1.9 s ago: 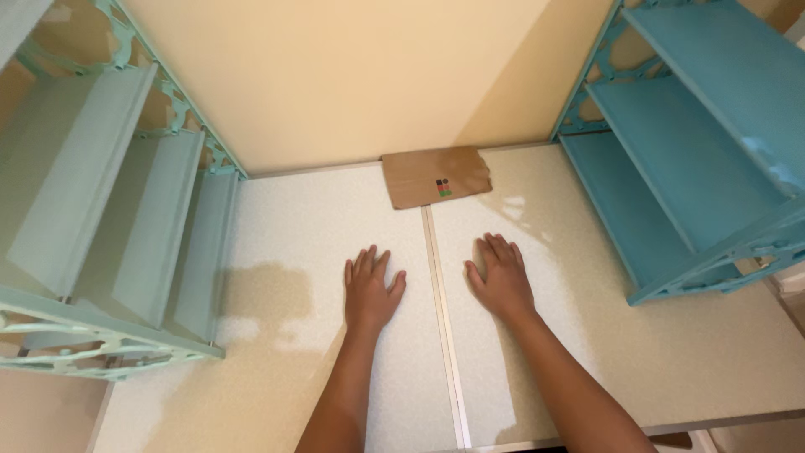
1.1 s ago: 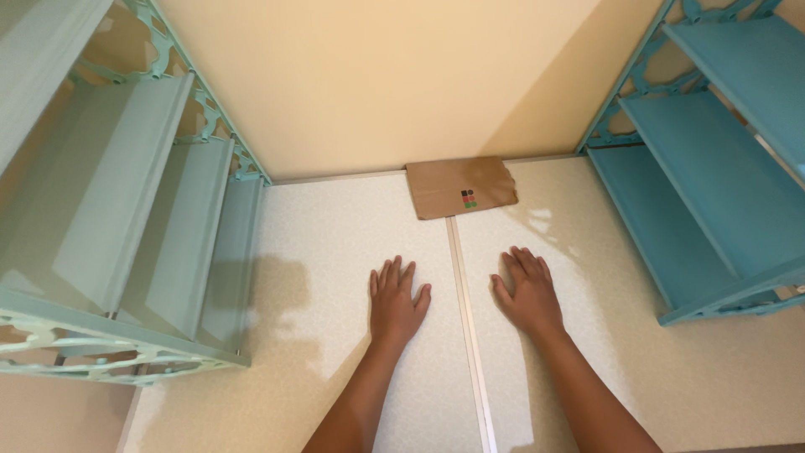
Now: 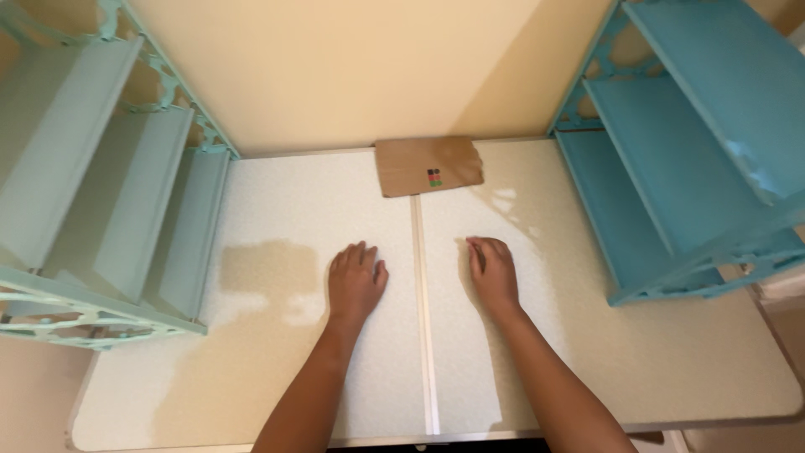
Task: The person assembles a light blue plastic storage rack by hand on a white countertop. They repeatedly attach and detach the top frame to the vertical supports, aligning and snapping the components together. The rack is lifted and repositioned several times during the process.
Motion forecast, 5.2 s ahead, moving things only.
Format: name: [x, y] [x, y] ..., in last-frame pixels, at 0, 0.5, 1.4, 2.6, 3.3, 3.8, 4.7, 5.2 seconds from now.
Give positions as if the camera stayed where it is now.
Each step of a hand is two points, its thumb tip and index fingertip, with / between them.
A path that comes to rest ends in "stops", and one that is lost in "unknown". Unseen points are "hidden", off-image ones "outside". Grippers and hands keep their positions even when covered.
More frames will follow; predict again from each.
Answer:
light blue plastic storage rack: [698, 148] [698, 148] [698, 148] [693, 86] [566, 75] [477, 129] [492, 184] [459, 183]
left hand: [379, 263]/[371, 249] [458, 273]/[458, 265] [611, 275]/[618, 262] [559, 216]/[564, 195] [344, 140]/[268, 44] [141, 230]/[142, 187] [250, 307]/[274, 286] [245, 284]/[256, 265]
right hand: [471, 249]/[471, 240] [542, 273]/[551, 255] outside [667, 187]/[748, 158] [522, 219]/[562, 197] [452, 267]/[450, 261] [439, 309]/[440, 298] [427, 321]/[423, 297]

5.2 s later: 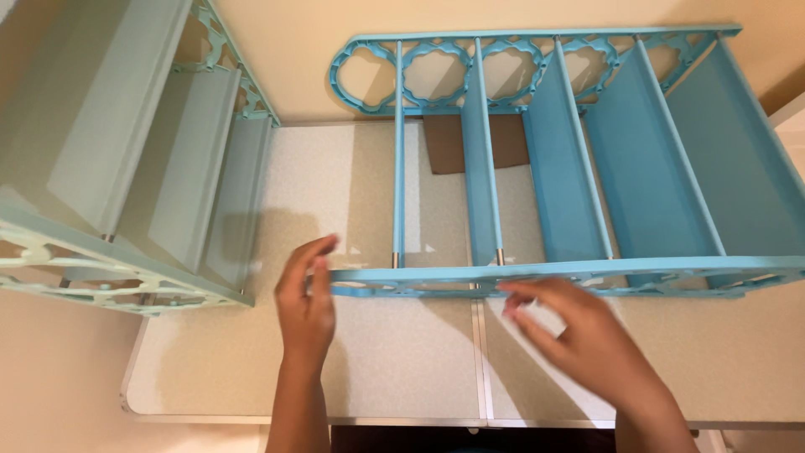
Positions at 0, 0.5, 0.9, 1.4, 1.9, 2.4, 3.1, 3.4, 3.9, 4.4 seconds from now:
light blue plastic storage rack: [560, 170] [562, 171] [555, 177] [550, 182] [545, 200] [548, 200] [531, 203] [531, 203] [510, 227] [512, 227]
left hand: [322, 257]/[332, 238] [387, 265]/[387, 266] [397, 261]/[381, 248] [372, 253]/[366, 220] [427, 238]/[409, 197] [450, 225]/[463, 172] [470, 206]/[452, 174] [601, 126]/[598, 103] [656, 91]/[639, 89] [661, 91]/[636, 94]
right hand: [511, 312]/[503, 286] [535, 255]/[533, 250] [507, 275]/[512, 283] [517, 288]/[515, 282] [666, 228]/[693, 198] [657, 234]/[658, 210] [694, 191]/[688, 169] [702, 130]/[710, 114] [683, 94]/[690, 95] [683, 88]/[684, 101]

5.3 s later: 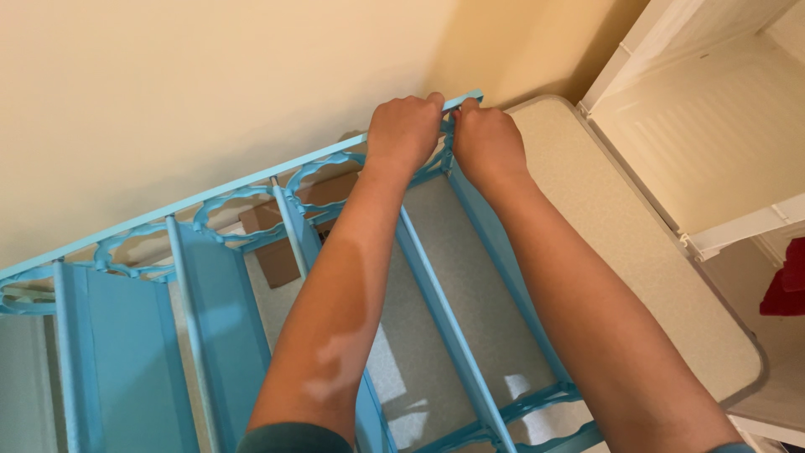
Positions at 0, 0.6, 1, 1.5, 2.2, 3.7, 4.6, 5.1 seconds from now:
left hand: [432, 114]/[429, 115] [429, 115]/[427, 115] [431, 114]/[426, 115] [439, 110]/[438, 109] [448, 104]/[429, 118] [429, 114]/[433, 109] [439, 110]/[438, 113] [436, 112]/[439, 75]
right hand: [455, 112]/[469, 120] [454, 112]/[466, 124] [454, 111]/[464, 126] [461, 118]/[468, 121] [456, 112]/[468, 125] [457, 110]/[466, 120] [453, 152]/[463, 154] [451, 167]/[464, 131]

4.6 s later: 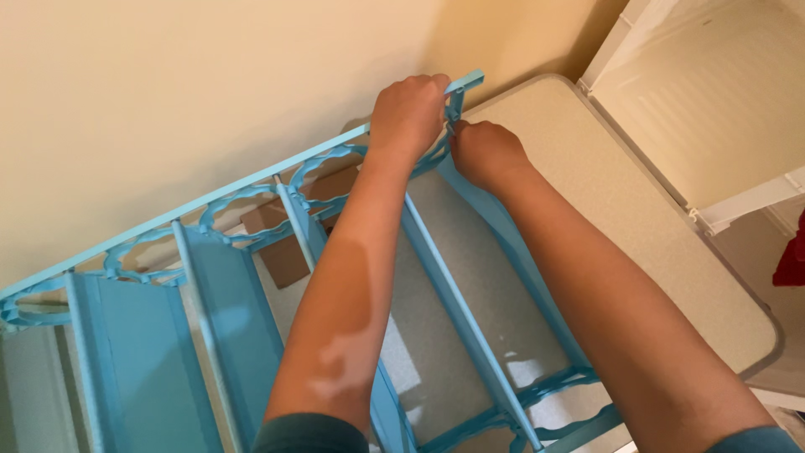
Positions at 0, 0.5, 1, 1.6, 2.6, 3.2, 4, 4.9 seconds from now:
light blue plastic storage rack: [346, 321] [342, 321] [353, 319] [368, 319] [370, 321] [370, 318] [363, 312] [351, 328]
left hand: [438, 97]/[437, 101] [435, 99]/[435, 61] [336, 157]/[356, 130] [339, 157]/[357, 134] [349, 151]/[350, 147] [352, 146]/[352, 145] [362, 157]/[348, 110] [238, 315]/[222, 262]
right hand: [454, 139]/[464, 141] [454, 153]/[464, 116] [388, 162]/[395, 149] [387, 154]/[396, 161] [379, 143]/[392, 154] [380, 178]/[381, 180] [379, 201]/[400, 179] [452, 316]/[457, 280]

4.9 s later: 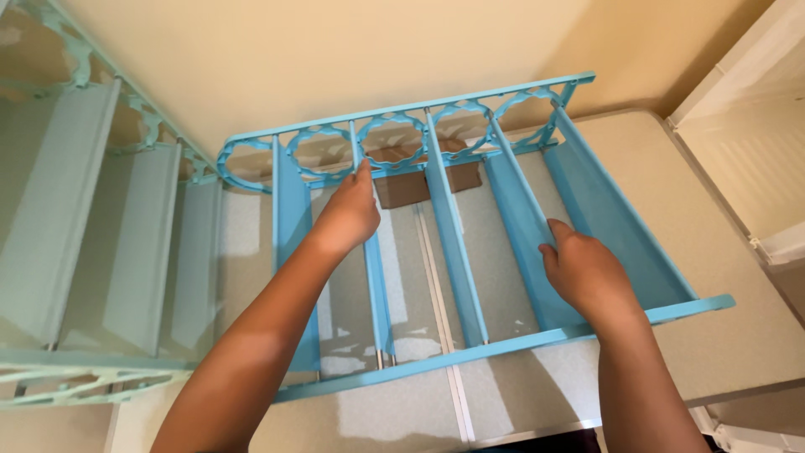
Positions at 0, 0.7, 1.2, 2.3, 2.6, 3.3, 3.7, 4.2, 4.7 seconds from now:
light blue plastic storage rack: [453, 239] [502, 245] [508, 243] [514, 246] [513, 244] [510, 253] stops
left hand: [366, 204]/[363, 162] [429, 217]/[409, 177] [427, 189]/[402, 159] [425, 195]/[410, 168] [427, 193]/[412, 172] [433, 182]/[416, 177] [427, 149]/[429, 126] [427, 138]/[427, 130] [441, 129]/[448, 110]
right hand: [545, 247]/[552, 224] [605, 233]/[610, 214] [542, 226]/[546, 198] [528, 245]/[524, 221] [523, 246]/[522, 220] [478, 167]/[488, 138] [467, 138]/[480, 129] [463, 120]/[473, 132] [459, 124]/[471, 135]

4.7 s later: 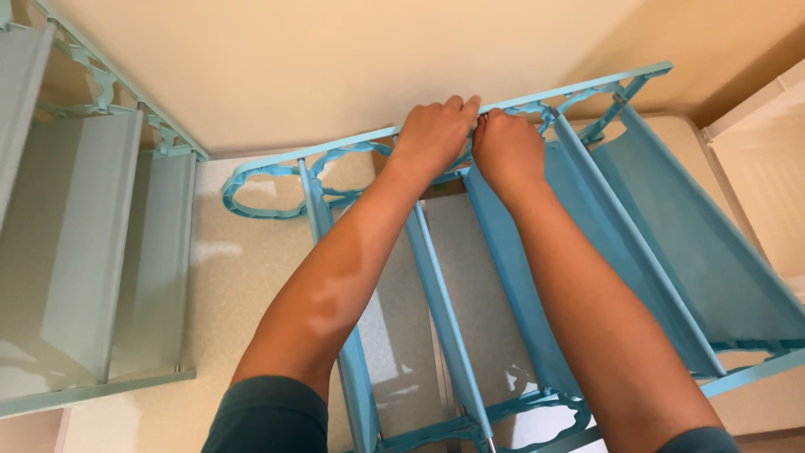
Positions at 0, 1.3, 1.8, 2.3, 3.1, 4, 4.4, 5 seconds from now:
left hand: [460, 123]/[469, 101] [456, 127]/[459, 119] [456, 129]/[459, 119] [461, 121]/[482, 98] [463, 121]/[460, 118] [475, 112]/[456, 123] [475, 116]/[453, 121] [462, 123]/[467, 119]

